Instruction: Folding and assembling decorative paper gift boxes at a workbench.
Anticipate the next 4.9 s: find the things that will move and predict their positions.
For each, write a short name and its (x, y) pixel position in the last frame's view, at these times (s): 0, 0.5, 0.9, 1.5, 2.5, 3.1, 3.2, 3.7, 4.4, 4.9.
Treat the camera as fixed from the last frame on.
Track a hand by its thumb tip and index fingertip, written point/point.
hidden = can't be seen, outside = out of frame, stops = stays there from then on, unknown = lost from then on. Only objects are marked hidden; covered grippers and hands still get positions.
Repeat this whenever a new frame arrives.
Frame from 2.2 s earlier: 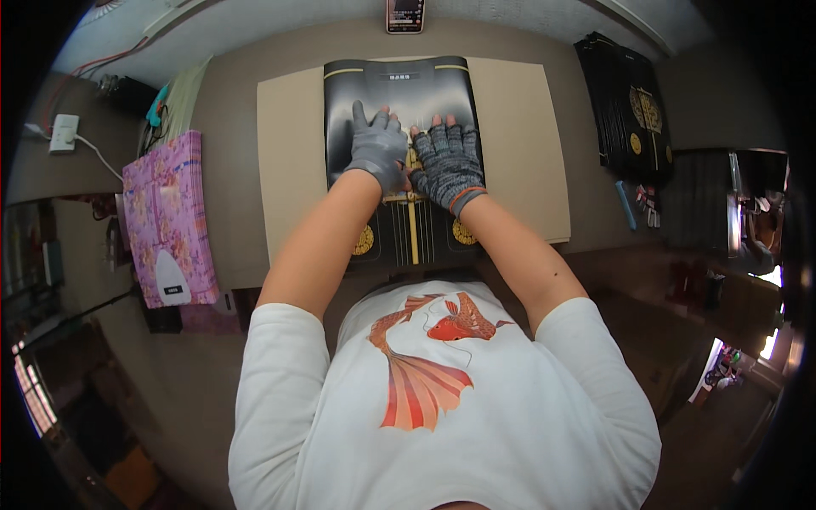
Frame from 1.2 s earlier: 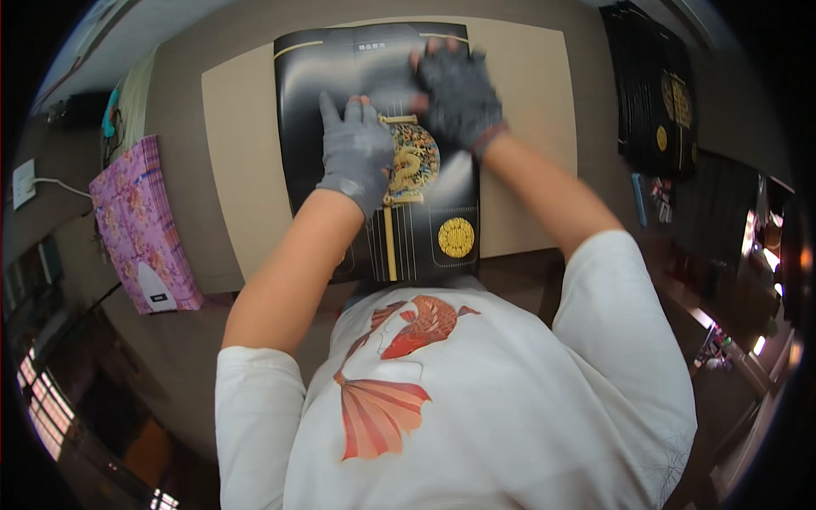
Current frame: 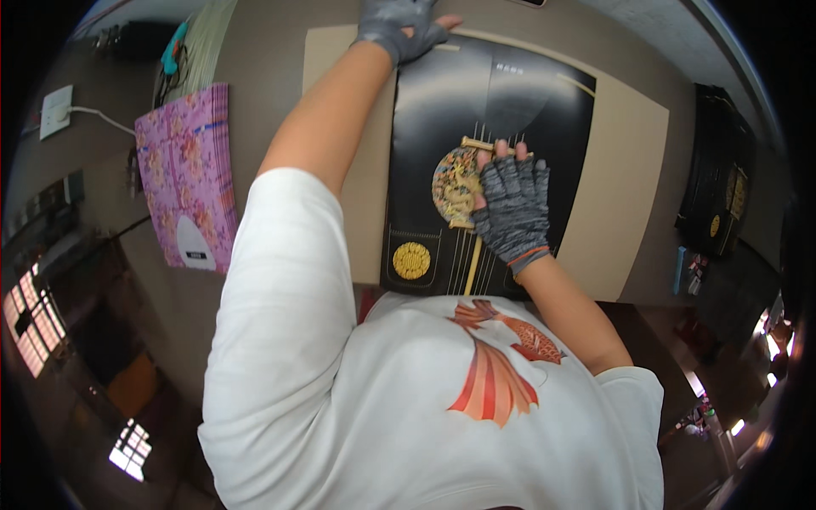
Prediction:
black and gold printed paper sheet with tan back: (487, 172) (487, 171) (484, 173) (489, 169) (489, 177) (494, 171) (496, 171) (495, 171) (496, 170) (489, 155)
left hand: (457, 24)/outside (419, 305)/(409, 258) (482, 223)/(479, 150) (482, 224)/(488, 161) (475, 233)/(488, 169) (479, 221)/(463, 140) (470, 183)/(452, 109) (455, 14)/outside (408, 297)/(401, 248) (397, 274)/(398, 249)
right hand: (481, 195)/(483, 152) (488, 176)/(492, 137) (496, 179)/(498, 146) (536, 177)/(550, 143) (510, 238)/(519, 192) (488, 221)/(494, 185) (489, 222)/(492, 185) (489, 226)/(492, 187) (514, 218)/(537, 189) (599, 242)/(580, 227)

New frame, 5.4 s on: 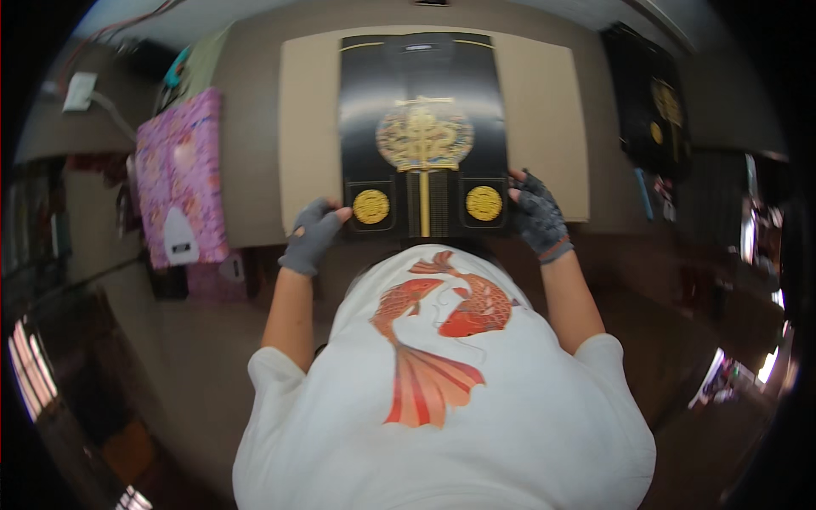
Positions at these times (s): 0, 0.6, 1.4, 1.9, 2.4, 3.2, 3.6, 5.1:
black and gold printed paper sheet with tan back: (423, 131) (417, 133) (425, 132) (433, 132) (463, 130) (675, 100) (680, 110) (680, 110)
left hand: (346, 211)/(340, 207) (356, 203)/(359, 203) (369, 220)/(367, 221) (397, 222)/(396, 227) (391, 153)/(399, 152) (387, 169)/(394, 165) (389, 169)/(394, 165) (272, 199)/(245, 178)
right hand: (514, 191)/(507, 170) (515, 181)/(515, 175) (508, 199)/(508, 202) (466, 201)/(463, 207) (466, 208)/(468, 203) (650, 148)/(653, 155) (602, 161)/(618, 161) (508, 186)/(552, 169)

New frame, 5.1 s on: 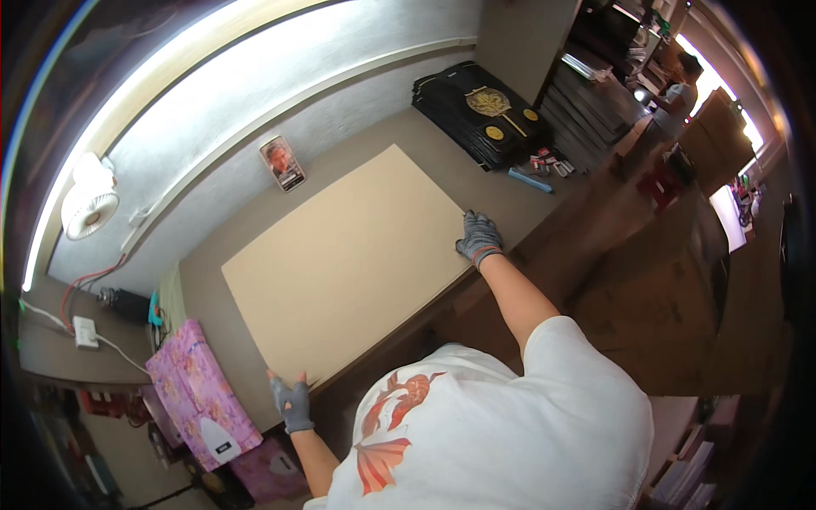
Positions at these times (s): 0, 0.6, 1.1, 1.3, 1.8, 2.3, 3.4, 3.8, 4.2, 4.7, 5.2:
left hand: (301, 375)/(267, 370) (265, 373)/(270, 372) (265, 369)/(263, 381) (263, 371)/(265, 382) (265, 373)/(266, 382) (297, 355)/(301, 373) (297, 349)/(302, 368) (295, 354)/(299, 373) (290, 351)/(293, 374) (284, 358)/(285, 378) (278, 365)/(279, 384)
right hand: (457, 245)/(470, 211) (452, 253)/(461, 218) (456, 258)/(456, 238) (457, 255)/(455, 236) (458, 258)/(456, 238) (485, 239)/(477, 228) (485, 229)/(478, 218) (484, 234)/(477, 221) (485, 237)/(479, 221) (479, 240)/(474, 224) (475, 240)/(470, 223)

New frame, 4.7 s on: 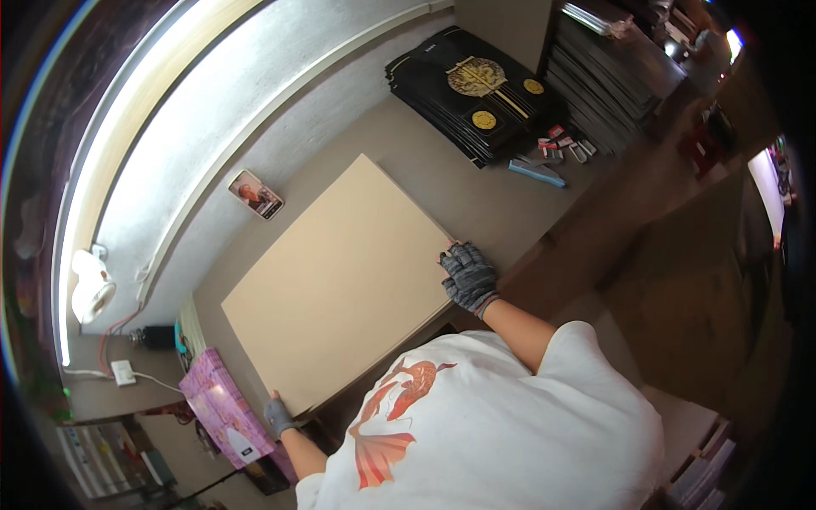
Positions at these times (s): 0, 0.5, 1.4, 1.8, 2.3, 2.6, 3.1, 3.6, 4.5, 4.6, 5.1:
left hand: (273, 388)/(280, 398) (272, 391)/(277, 401) (270, 389)/(276, 391) (269, 386)/(281, 386) (281, 372)/(292, 374) (279, 370)/(290, 373) (267, 389)/(280, 398) (266, 395)/(279, 395) (274, 389)/(286, 401) stops
right hand: (448, 276)/(443, 257) (445, 277)/(438, 257) (443, 279)/(439, 256) (441, 281)/(439, 259) (443, 279)/(440, 256) (441, 281)/(439, 258) (445, 278)/(442, 256) (446, 280)/(441, 258) (458, 266)/(451, 252) stops

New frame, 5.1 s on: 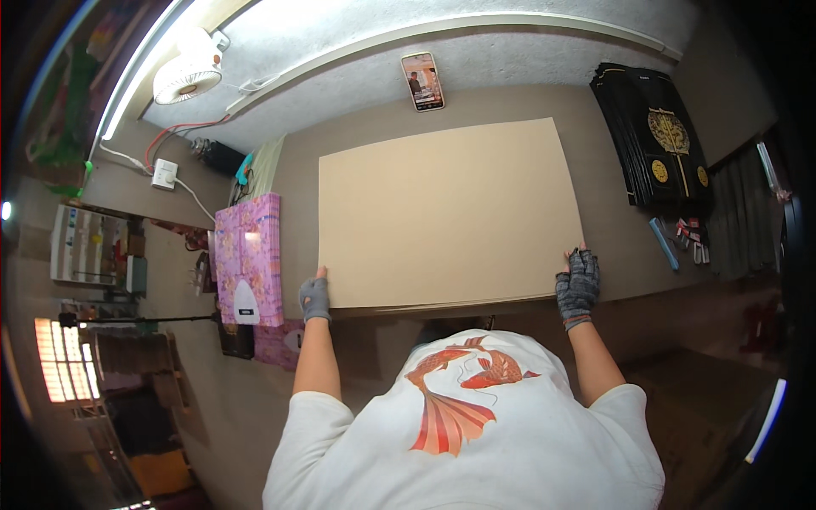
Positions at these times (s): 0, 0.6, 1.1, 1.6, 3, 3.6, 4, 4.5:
black and gold printed paper sheet with tan back: (446, 212) (446, 212) (442, 213) (438, 217) (466, 218) (476, 219) (487, 218) (465, 220)
left hand: (323, 267)/(323, 287) (324, 265)/(324, 280) (328, 278)/(334, 277) (319, 288)/(330, 273) (419, 226)/(414, 198) (437, 243)/(432, 210) (435, 241)/(430, 209) (421, 273)/(421, 207)
right hand: (567, 269)/(569, 252) (564, 265)/(572, 242) (552, 305)/(564, 268) (610, 249)/(597, 250) (570, 229)/(581, 223) (579, 230)/(590, 221) (589, 226)/(601, 221) (572, 227)/(583, 223)

